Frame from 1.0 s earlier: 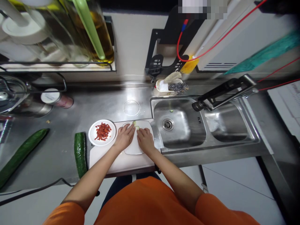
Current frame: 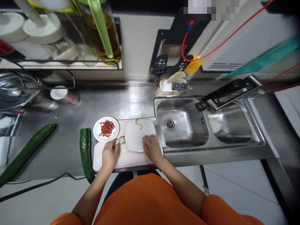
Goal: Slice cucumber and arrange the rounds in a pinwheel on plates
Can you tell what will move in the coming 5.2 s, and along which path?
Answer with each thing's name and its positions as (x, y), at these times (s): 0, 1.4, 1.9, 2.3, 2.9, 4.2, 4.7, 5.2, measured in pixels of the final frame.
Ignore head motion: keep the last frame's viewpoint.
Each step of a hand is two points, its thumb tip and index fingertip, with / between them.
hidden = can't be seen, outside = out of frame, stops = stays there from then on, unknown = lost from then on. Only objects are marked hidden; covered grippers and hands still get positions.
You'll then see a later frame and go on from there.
thin cucumber slice: (121, 140) (135, 136) (139, 130) (139, 125) stops
left hand: (117, 144)/(116, 139) (132, 133)/(132, 136) (137, 132)/(136, 129) (136, 126)/(135, 125) (135, 127)/(136, 124) (136, 127)/(138, 127) (136, 127)/(138, 127) (117, 141)/(117, 138)
right hand: (145, 142)/(141, 138) (137, 135)/(136, 136) (143, 128)/(141, 128) (143, 122)/(141, 122) (143, 121)/(143, 123) (144, 125)/(141, 125) (144, 125)/(142, 125) (146, 137)/(143, 136)

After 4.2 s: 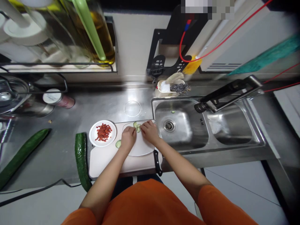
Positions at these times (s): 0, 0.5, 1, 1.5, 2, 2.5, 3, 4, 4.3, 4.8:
thin cucumber slice: hidden hidden (119, 144) (119, 143) (118, 143) (135, 143) (147, 138) (148, 137) (149, 137) (150, 136)
left hand: (134, 130)/(136, 130) (134, 130)/(136, 130) (114, 145)/(114, 142) (117, 146)/(117, 143) (117, 146)/(115, 147) (135, 144)/(133, 142) (143, 139)/(145, 139) (148, 146)/(148, 138) stops
right hand: (142, 128)/(139, 128) (142, 128)/(140, 128) (144, 140)/(141, 139) (141, 145)/(138, 144) (138, 146)/(135, 146) (138, 141)/(137, 141) (150, 136)/(150, 136) (152, 142)/(149, 136) (152, 143)/(149, 136) (154, 143)/(151, 137)

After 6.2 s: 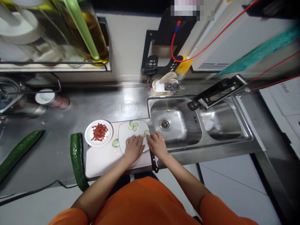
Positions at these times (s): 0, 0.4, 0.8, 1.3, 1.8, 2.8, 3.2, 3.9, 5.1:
thin cucumber slice: hidden hidden hidden (116, 142) (116, 143) (141, 148) (144, 138) (145, 134) (145, 134)
left hand: (143, 145)/(143, 137) (143, 144)/(142, 137) (139, 146)/(139, 138) (113, 147)/(112, 142) (113, 146)/(113, 144) (139, 141)/(140, 144) (141, 136)/(141, 135) (142, 131)/(143, 131) (141, 130)/(143, 129)
right hand: (149, 141)/(146, 135) (148, 139)/(146, 133) (149, 140)/(146, 134) (142, 148)/(140, 144) (140, 150)/(137, 146) (143, 147)/(140, 148) (149, 139)/(147, 138) (150, 137)/(149, 138) (150, 135)/(148, 137)

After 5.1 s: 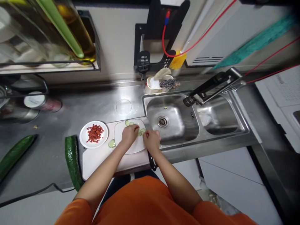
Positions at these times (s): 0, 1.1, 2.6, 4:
thin cucumber slice: hidden hidden (109, 144) (130, 148)
left hand: (137, 128)/(139, 128) (139, 129)/(139, 129) (110, 146)/(109, 141) (128, 146)/(130, 145)
right hand: (146, 134)/(145, 135) (146, 134)/(145, 134) (135, 151)/(135, 152) (136, 145)/(134, 144)

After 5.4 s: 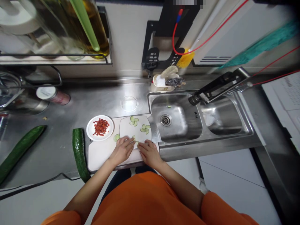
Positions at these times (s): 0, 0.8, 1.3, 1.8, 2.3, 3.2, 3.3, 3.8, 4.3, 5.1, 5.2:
thin cucumber slice: hidden (117, 138) (117, 138) (130, 137) (134, 138) (135, 141) (135, 141) (136, 142) (135, 142) (132, 144) (132, 144)
left hand: (132, 147)/(136, 142) (114, 142)/(113, 137) (115, 141)/(114, 141) (130, 139)/(127, 138) (131, 138)/(132, 136) (132, 144)/(133, 142) (132, 144)/(133, 143) (132, 144)/(133, 143) (132, 145)/(135, 145) (115, 141)/(115, 137) (116, 141)/(115, 136)
right hand: (141, 152)/(136, 146) (141, 151)/(138, 145) (140, 151)/(137, 146) (133, 135)/(131, 133) (136, 136)/(134, 137) (138, 137)/(138, 138) (137, 137)/(138, 138) (138, 138)/(138, 139) (138, 138)/(138, 139) (143, 142)/(143, 144) (143, 144)/(143, 146)

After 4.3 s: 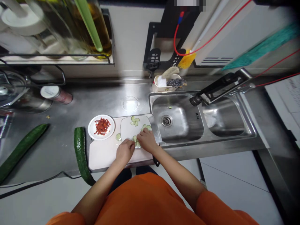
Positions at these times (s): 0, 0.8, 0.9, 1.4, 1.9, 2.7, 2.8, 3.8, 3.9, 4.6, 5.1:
thin cucumber slice: hidden (118, 137) (118, 137) (118, 137) (119, 136) (121, 136) (123, 136) (126, 132) stops
left hand: (133, 144)/(135, 145) (116, 141)/(116, 136) (116, 140)/(116, 136) (116, 139)/(116, 138) (118, 139)/(117, 138) (119, 137)/(120, 136) (117, 135)/(123, 135) (121, 134)/(122, 134) (121, 134)/(122, 134) (126, 140)/(126, 133) (129, 142)/(127, 134)
right hand: (139, 138)/(139, 139) (144, 142)/(144, 144) (143, 144)/(143, 146) (140, 144)/(141, 146) (130, 138)/(131, 139) (124, 136)/(123, 137) (125, 136)/(123, 137) (131, 128)/(130, 129) (131, 128)/(130, 129) (132, 133)/(130, 131) (133, 137)/(130, 131)

